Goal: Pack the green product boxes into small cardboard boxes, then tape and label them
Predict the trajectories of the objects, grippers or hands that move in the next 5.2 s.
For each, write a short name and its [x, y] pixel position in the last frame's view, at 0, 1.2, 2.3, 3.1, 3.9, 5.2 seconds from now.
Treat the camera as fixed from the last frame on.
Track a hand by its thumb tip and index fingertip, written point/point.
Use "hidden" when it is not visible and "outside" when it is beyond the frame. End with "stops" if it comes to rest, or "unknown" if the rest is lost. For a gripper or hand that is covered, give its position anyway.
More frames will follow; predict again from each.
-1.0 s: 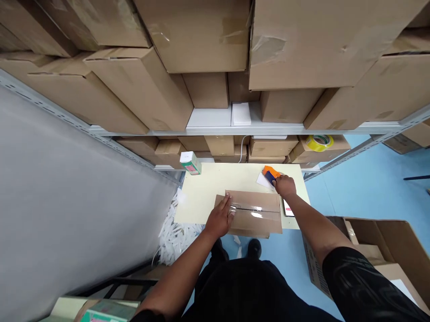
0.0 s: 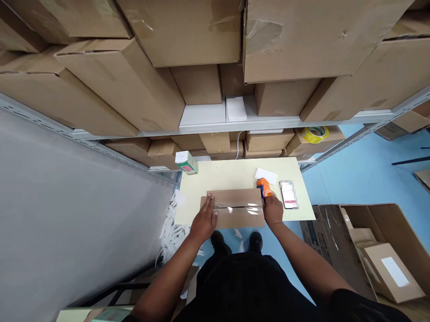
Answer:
small brown cardboard box: [234, 208] [227, 212] [226, 204] [225, 194] [226, 196] [229, 200]
orange and blue tape dispenser: [265, 189] [269, 212] stops
left hand: [216, 212]/[213, 196] [205, 213]/[197, 200] [195, 210]/[201, 208] unknown
right hand: [262, 198]/[264, 201] [253, 208]/[252, 207] [256, 220]/[251, 209] [259, 200]/[254, 195] [256, 204]/[256, 200] [252, 183]/[255, 181]

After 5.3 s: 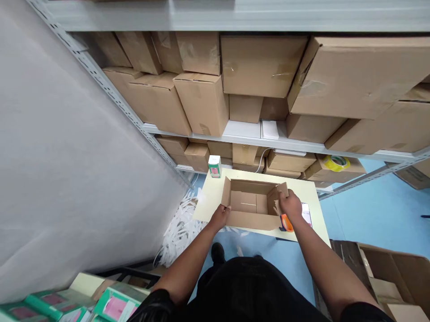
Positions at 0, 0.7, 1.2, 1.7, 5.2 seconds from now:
small brown cardboard box: [251, 204] [253, 204] [252, 212] [242, 242] outside
left hand: [230, 207]/[230, 208] [231, 206]/[232, 213] [230, 225]/[233, 234] [214, 272]/[219, 269] outside
right hand: [280, 192]/[282, 193] [279, 213]/[281, 214] [277, 214]/[276, 208] unknown

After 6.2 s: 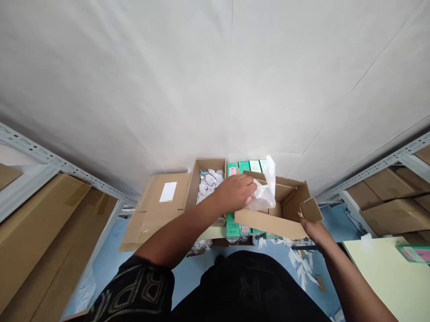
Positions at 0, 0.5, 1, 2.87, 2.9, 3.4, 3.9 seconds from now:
small brown cardboard box: [282, 207] [282, 209] [306, 227] outside outside outside hidden
green and white product box: [415, 254] [415, 254] [415, 254] [415, 254] [415, 254] [426, 238] outside
crumpled white packing paper: [264, 188] [272, 205] [300, 223] outside stops
left hand: [247, 194]/[248, 192] [247, 195]/[248, 177] [277, 206]/[278, 203] outside outside outside outside
right hand: [298, 217]/[295, 213] [309, 225]/[307, 226] [343, 260]/[342, 255] outside outside outside unknown

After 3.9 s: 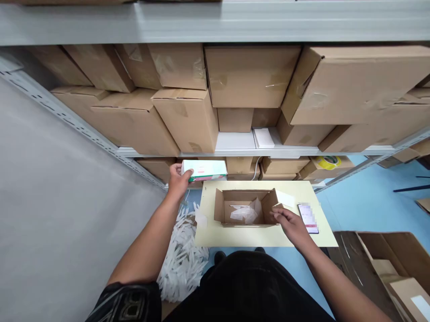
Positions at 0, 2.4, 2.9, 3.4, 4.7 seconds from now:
small brown cardboard box: hidden [244, 215] [197, 270] hidden hidden
green and white product box: [204, 170] [247, 220] [204, 286] hidden hidden
crumpled white packing paper: [246, 212] [247, 208] [194, 296] hidden hidden
left hand: [192, 170]/[184, 166] [233, 247]/[228, 242] outside unknown

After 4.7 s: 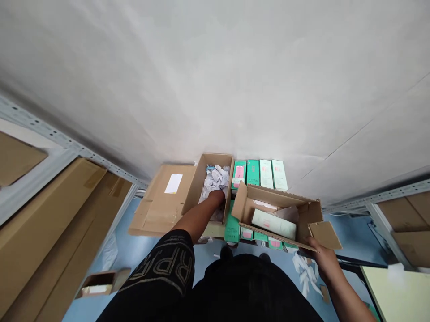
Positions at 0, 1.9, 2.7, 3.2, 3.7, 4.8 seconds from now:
small brown cardboard box: hidden [364, 239] outside outside outside outside
green and white product box: hidden [353, 244] outside outside outside outside
crumpled white packing paper: hidden [379, 247] outside outside outside outside
crumpled white packing paper: [217, 185] [364, 219] outside outside outside outside
left hand: [228, 199]/[226, 195] [329, 216]/[319, 215] outside outside unknown

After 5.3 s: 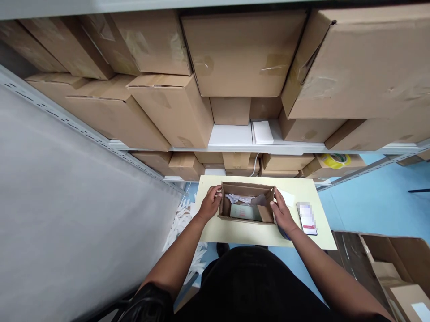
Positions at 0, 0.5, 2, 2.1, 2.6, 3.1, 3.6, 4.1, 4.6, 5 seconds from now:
small brown cardboard box: [247, 203] [247, 199] [246, 205] [246, 205] [246, 204] [247, 203] [246, 204] [244, 210] stops
orange and blue tape dispenser: [283, 231] [283, 231] [283, 231] [283, 231] [282, 222] [282, 220] [297, 212] [249, 202] [245, 201] [244, 199]
left hand: [221, 194]/[222, 186] [229, 179]/[226, 188] [225, 199]/[226, 200] [226, 202]/[227, 202] [234, 205]/[237, 197] [232, 206]/[239, 199] [232, 205]/[240, 201] [229, 198]/[234, 200] [228, 195]/[229, 198] [224, 195]/[225, 198]
right hand: [271, 202]/[275, 188] [269, 204]/[267, 192] [267, 210]/[274, 201] [267, 210]/[272, 200] [284, 218]/[283, 214] [281, 227]/[283, 223] [296, 215]/[300, 210] [246, 199]/[251, 199] [241, 198]/[246, 199] [240, 196]/[245, 197]

